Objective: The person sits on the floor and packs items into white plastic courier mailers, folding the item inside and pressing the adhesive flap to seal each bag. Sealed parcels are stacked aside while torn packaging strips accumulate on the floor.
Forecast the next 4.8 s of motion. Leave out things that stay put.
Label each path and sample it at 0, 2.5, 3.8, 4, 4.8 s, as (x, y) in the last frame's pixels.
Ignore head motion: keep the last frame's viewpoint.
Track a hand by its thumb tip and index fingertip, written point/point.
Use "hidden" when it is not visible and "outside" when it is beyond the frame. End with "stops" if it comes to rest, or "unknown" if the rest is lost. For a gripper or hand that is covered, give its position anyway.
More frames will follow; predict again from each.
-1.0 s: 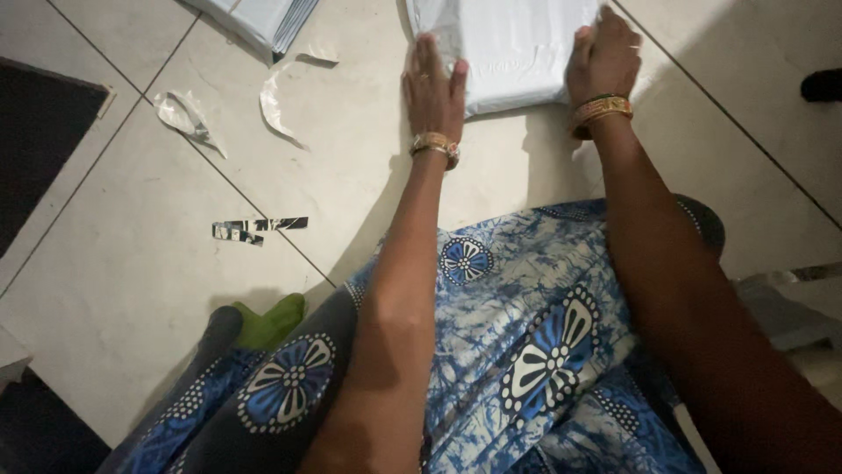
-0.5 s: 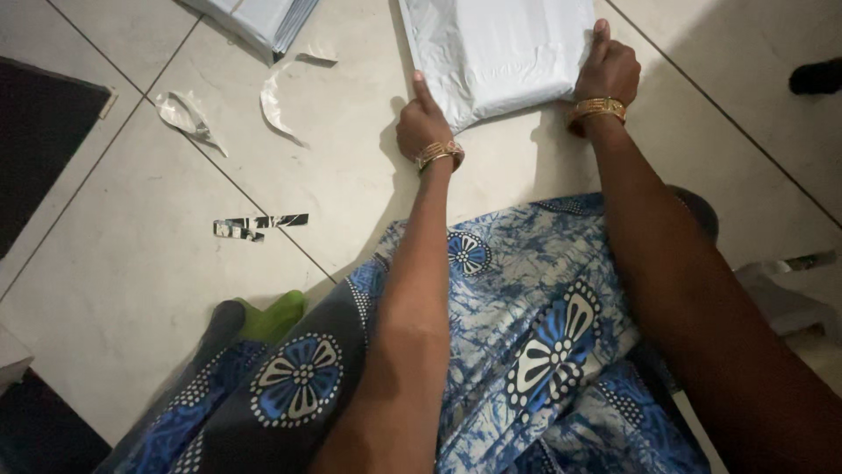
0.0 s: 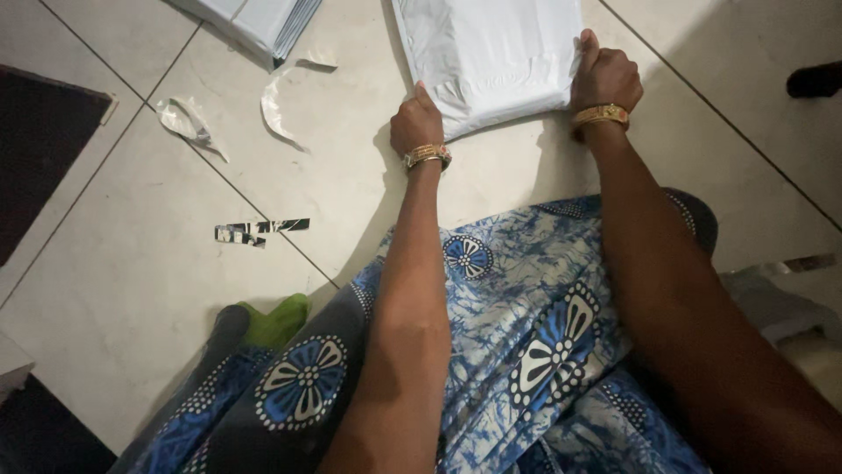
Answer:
filled white plastic parcel: (492, 55) (523, 58) (511, 59) (506, 57) (571, 38)
left hand: (421, 80)/(427, 113) outside (451, 74)/(446, 115) (433, 73)/(434, 110) (539, 36)/(501, 1)
right hand: (585, 25)/(590, 67) outside (585, 63)/(594, 82) (590, 50)/(591, 82) outside

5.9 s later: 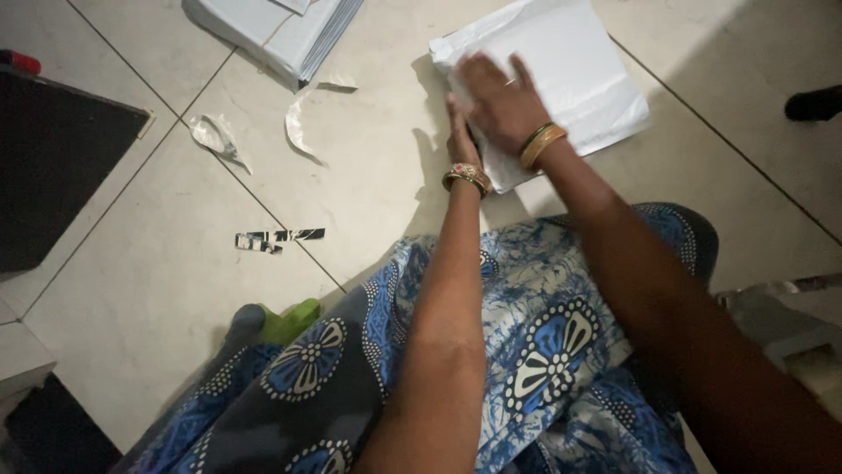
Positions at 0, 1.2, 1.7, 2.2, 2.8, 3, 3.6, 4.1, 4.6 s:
filled white plastic parcel: (546, 90) (538, 93) (558, 18) (545, 96) (546, 90) (539, 95) (539, 90) (543, 86) (547, 59)
left hand: (458, 90)/(482, 109) (494, 91)/(492, 125) (523, 62)/outside (494, 41)/(462, 1) (545, 102)/(502, 58) (518, 95)/(490, 54) (571, 157)/(525, 65) (520, 82)/(508, 48) (476, 70)/(424, 72)
right hand: (479, 106)/(472, 62) (526, 61)/(531, 16) outside (591, 32)/outside (566, 51)/(582, 15) (518, 80)/(515, 44) (579, 23)/outside (484, 150)/(497, 83) (626, 68)/(640, 77)

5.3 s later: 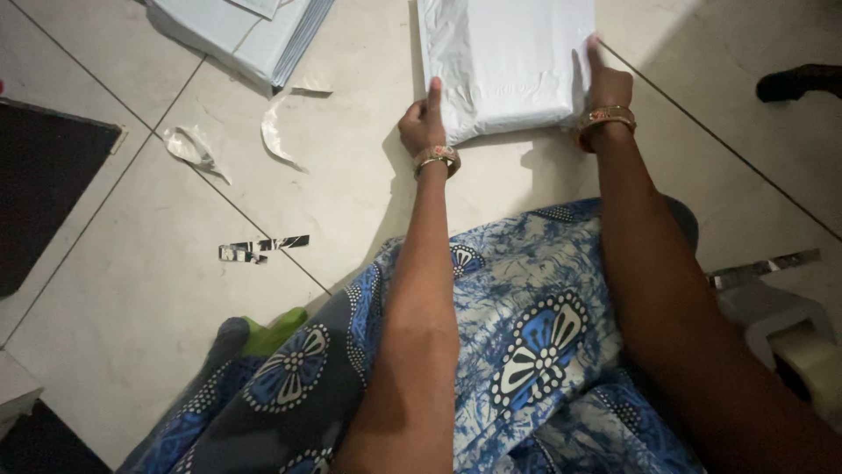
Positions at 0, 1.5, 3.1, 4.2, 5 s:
filled white plastic parcel: (507, 59) (672, 18) (732, 6) stops
white mailer with silver flap strip: hidden hidden hidden (508, 60) (463, 54)
left hand: (438, 67)/(441, 105) (324, 71)/(339, 79) unknown
right hand: (595, 33)/(580, 78) (611, 48)/outside outside outside (534, 50)/(558, 12)

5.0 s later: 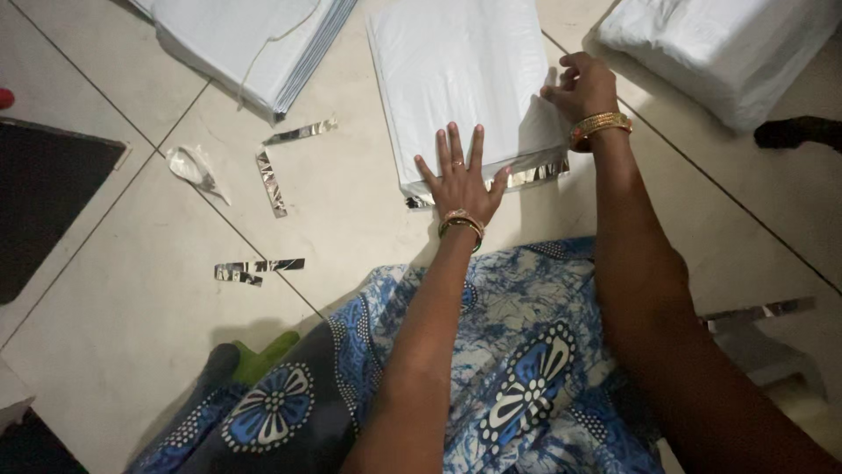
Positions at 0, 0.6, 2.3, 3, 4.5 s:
filled white plastic parcel: (717, 46) (717, 46) (717, 46) (743, 58) (730, 103)
white mailer with silver flap strip: (463, 86) (459, 80) (460, 82) (430, 86) (438, 86)
yellow-brown cardboard box: hidden hidden hidden outside (583, 40)
left hand: (506, 168)/(477, 126) (506, 164)/(476, 121) (510, 166)/(478, 126) (483, 160)/(450, 122) (487, 162)/(456, 123)
right hand: (534, 86)/(559, 49) (575, 13)/outside outside (616, 31)/(674, 23) outside/(701, 9)

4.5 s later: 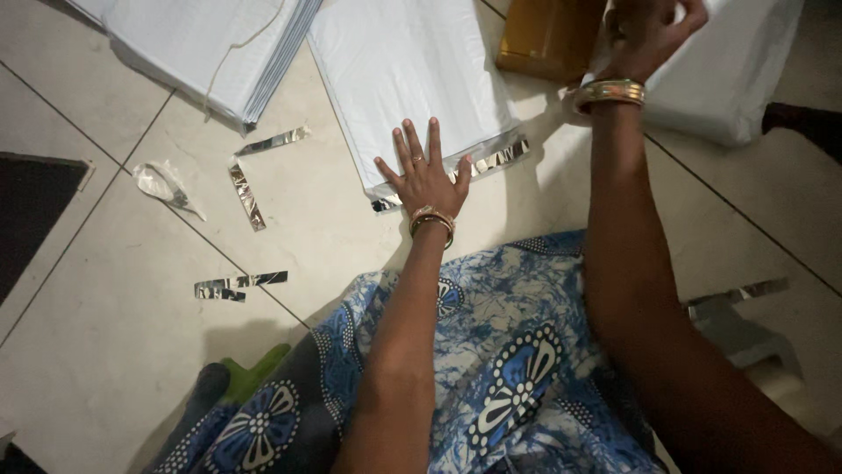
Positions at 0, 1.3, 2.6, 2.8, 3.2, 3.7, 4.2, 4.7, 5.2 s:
white mailer with silver flap strip: (410, 86) (346, 149) (365, 149) (357, 147) (350, 151) (350, 161) (377, 148) (407, 133) (418, 138)
yellow-brown cardboard box: (553, 33) (436, 129) (505, 105) (511, 105) (517, 136) (513, 124) (507, 128) (503, 121) hidden
left hand: (465, 159)/(432, 121) (449, 134)/(443, 145) (437, 156)/(445, 153) (438, 165)/(430, 133) (421, 138)/(415, 127) (431, 98)/(423, 101) (473, 109)/(477, 89) (480, 137)/(463, 107) (482, 137)/(493, 103)
right hand: outside (454, 191)/(466, 139) (590, 56)/(580, 57) (589, 67)/(584, 63) (573, 105)/(560, 91) (569, 97)/(556, 94) (540, 122)/(529, 97) (483, 138)/(482, 139) (474, 142)/(466, 139)

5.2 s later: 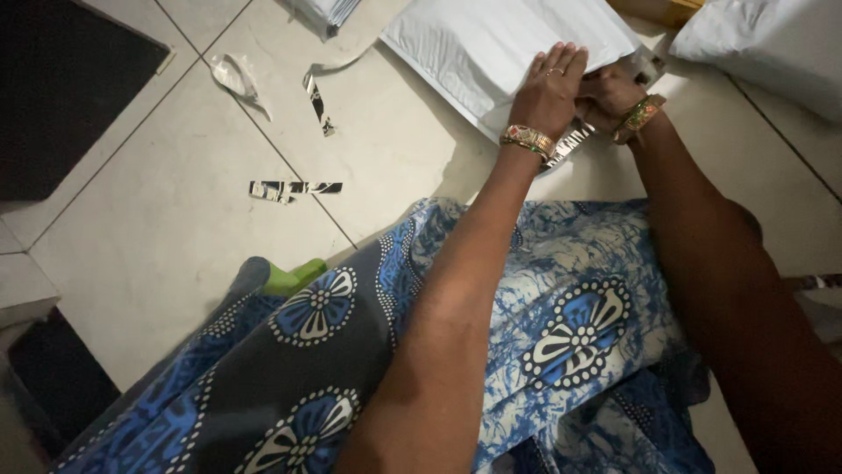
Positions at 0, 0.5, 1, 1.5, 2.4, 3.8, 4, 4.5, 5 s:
white mailer with silver flap strip: (507, 55) (506, 56) (505, 57) (513, 54) (512, 46) (494, 34) (498, 37) (509, 35) (524, 45)
left hand: (571, 71)/(591, 33) (562, 82)/(582, 46) (559, 84)/(580, 51) (555, 76)/(582, 45) (511, 85)/(550, 56) (442, 76)/(435, 81) (447, 62)/(438, 82) (458, 53)/(445, 61) (412, 40)/(421, 71)
right hand: (561, 74)/(552, 71) (568, 112)/(570, 106) (550, 95)/(560, 90) (552, 120)/(557, 104) unknown

